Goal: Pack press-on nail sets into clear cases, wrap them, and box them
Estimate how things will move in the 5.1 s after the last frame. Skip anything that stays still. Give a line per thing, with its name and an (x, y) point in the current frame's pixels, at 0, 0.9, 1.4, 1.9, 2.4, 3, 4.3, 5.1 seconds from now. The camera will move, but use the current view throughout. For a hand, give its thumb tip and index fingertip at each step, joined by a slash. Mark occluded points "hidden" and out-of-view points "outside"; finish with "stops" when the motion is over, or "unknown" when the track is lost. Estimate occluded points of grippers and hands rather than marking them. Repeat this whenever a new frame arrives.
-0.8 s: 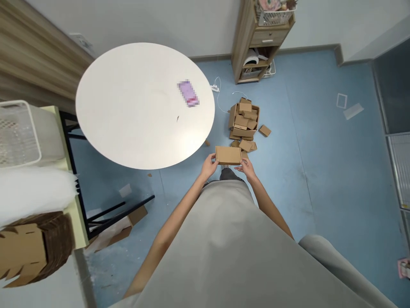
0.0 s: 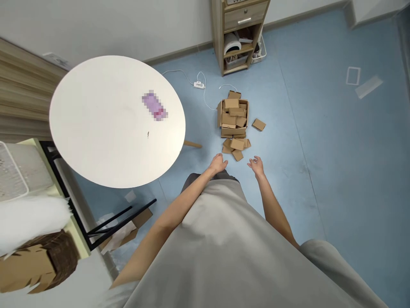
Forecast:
left hand: (227, 161)/(225, 159) (191, 165)/(193, 164) (148, 174)/(151, 168) (129, 172)/(132, 168) (128, 174)/(133, 172) (115, 178)/(121, 174) (5, 188)/outside (8, 178)/(21, 166)
right hand: (249, 157)/(252, 155) (205, 152)/(207, 150) (160, 162)/(164, 158) (149, 123)/(153, 119) (152, 110)/(154, 104) (128, 139)/(136, 133) (59, 194)/(70, 188) (20, 192)/(35, 187)

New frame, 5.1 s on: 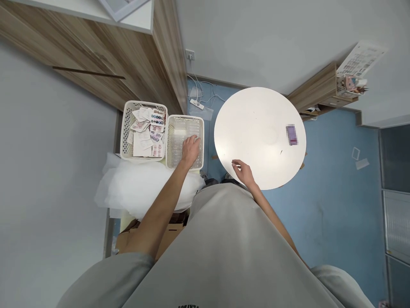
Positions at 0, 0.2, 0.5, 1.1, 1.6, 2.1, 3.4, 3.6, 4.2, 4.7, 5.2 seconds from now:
clear hinged plastic case: hidden hidden hidden hidden hidden hidden (244, 163) (248, 165) (254, 166) (248, 167) (246, 163)
left hand: (197, 145)/(203, 139) (194, 141)/(198, 136) (194, 142)/(197, 139) (199, 140)/(198, 141) (197, 139)/(194, 136) (200, 141)/(191, 133) (246, 166)/(239, 154) (252, 168)/(244, 155) (258, 169)/(249, 151) (249, 167)/(243, 155) (255, 171)/(243, 149)
right hand: (232, 163)/(230, 162) (230, 162)/(227, 161) (228, 162)/(225, 161) (229, 163)/(225, 161) (232, 163)/(228, 161) (234, 165)/(229, 163) (246, 170)/(244, 160) (250, 172)/(247, 163) (254, 178)/(252, 157) (250, 177)/(249, 153) (248, 170)/(248, 163)

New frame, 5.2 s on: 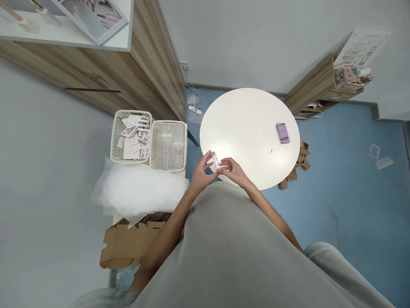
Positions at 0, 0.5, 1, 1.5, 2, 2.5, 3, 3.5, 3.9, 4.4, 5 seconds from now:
clear hinged plastic case: (216, 163) (216, 163) (216, 166) (218, 170) (218, 161) (215, 161) (217, 162) (225, 164) (222, 163) (223, 157) (224, 155)
left hand: (222, 170)/(213, 149) (219, 167)/(210, 150) (219, 169)/(214, 156) (218, 174)/(216, 159) (208, 163)/(216, 157) (211, 160)/(216, 159) (210, 161)/(213, 158) (230, 166)/(225, 158) (220, 161)/(218, 160) (199, 168)/(198, 167) (139, 151)/(135, 147)
right hand: (217, 170)/(221, 163) (219, 171)/(221, 163) (218, 174)/(217, 165) (224, 174)/(219, 166) (222, 154)/(224, 155) (219, 159)/(218, 158) (221, 160)/(221, 160) (223, 158)/(222, 165) (225, 160)/(225, 163) (225, 155)/(226, 156) (212, 158)/(214, 158)

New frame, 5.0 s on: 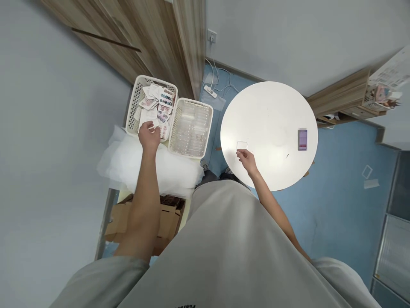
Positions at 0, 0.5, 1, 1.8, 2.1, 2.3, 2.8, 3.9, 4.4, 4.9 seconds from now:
card of pink press-on nails: hidden hidden hidden (252, 149) (260, 152) (263, 153) (268, 161) (264, 155) (264, 156) (258, 158)
right hand: (237, 152)/(236, 152) (235, 157)/(235, 157) (234, 153)/(233, 153) (260, 154)/(255, 157) (269, 157)/(262, 160) (272, 157)/(264, 160) (261, 164)/(258, 164) (274, 160)/(266, 165) (273, 161)/(266, 167) (265, 162)/(261, 167)

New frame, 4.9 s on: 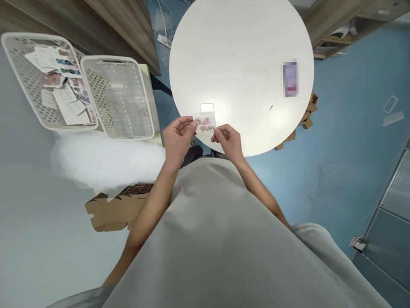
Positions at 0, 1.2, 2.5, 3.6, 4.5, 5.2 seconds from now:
clear hinged plastic case: (207, 109) (207, 118) (212, 120) (217, 119) (212, 130) (203, 127)
card of pink press-on nails: (204, 122) (207, 125) (213, 128) (216, 129) (212, 131) (203, 128)
left hand: (197, 120)/(193, 120) (201, 130)/(200, 125) (214, 131)/(208, 121) (218, 132)/(210, 116) (209, 134)/(205, 113) (204, 134)/(193, 112)
right hand: (212, 126)/(215, 134) (214, 131)/(212, 134) (213, 128)/(214, 125) (215, 129)/(216, 124) (220, 132)/(217, 117) (209, 132)/(213, 118)

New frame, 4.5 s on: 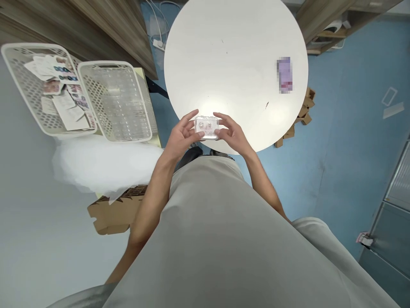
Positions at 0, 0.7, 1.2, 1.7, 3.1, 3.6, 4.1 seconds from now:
clear hinged plastic case: (207, 127) (199, 126) (194, 102) (194, 98) stops
card of pink press-on nails: (206, 127) (199, 126) (194, 102) (194, 98) stops
white foam wrap sheet: (108, 165) (108, 165) (108, 165) (108, 165) (103, 163) (125, 157) (159, 130)
left hand: (204, 132)/(200, 111) (199, 132)/(188, 112) (172, 137)/(162, 129) (153, 162)/(139, 160) (125, 155)/(124, 153) (147, 153)/(129, 149) (119, 167)/(108, 164)
right hand: (214, 128)/(211, 115) (205, 130)/(209, 116) (197, 104)/(201, 101) (199, 102)/(199, 100) (139, 168)/(131, 145) (139, 135)/(141, 144) (182, 107)/(179, 116)

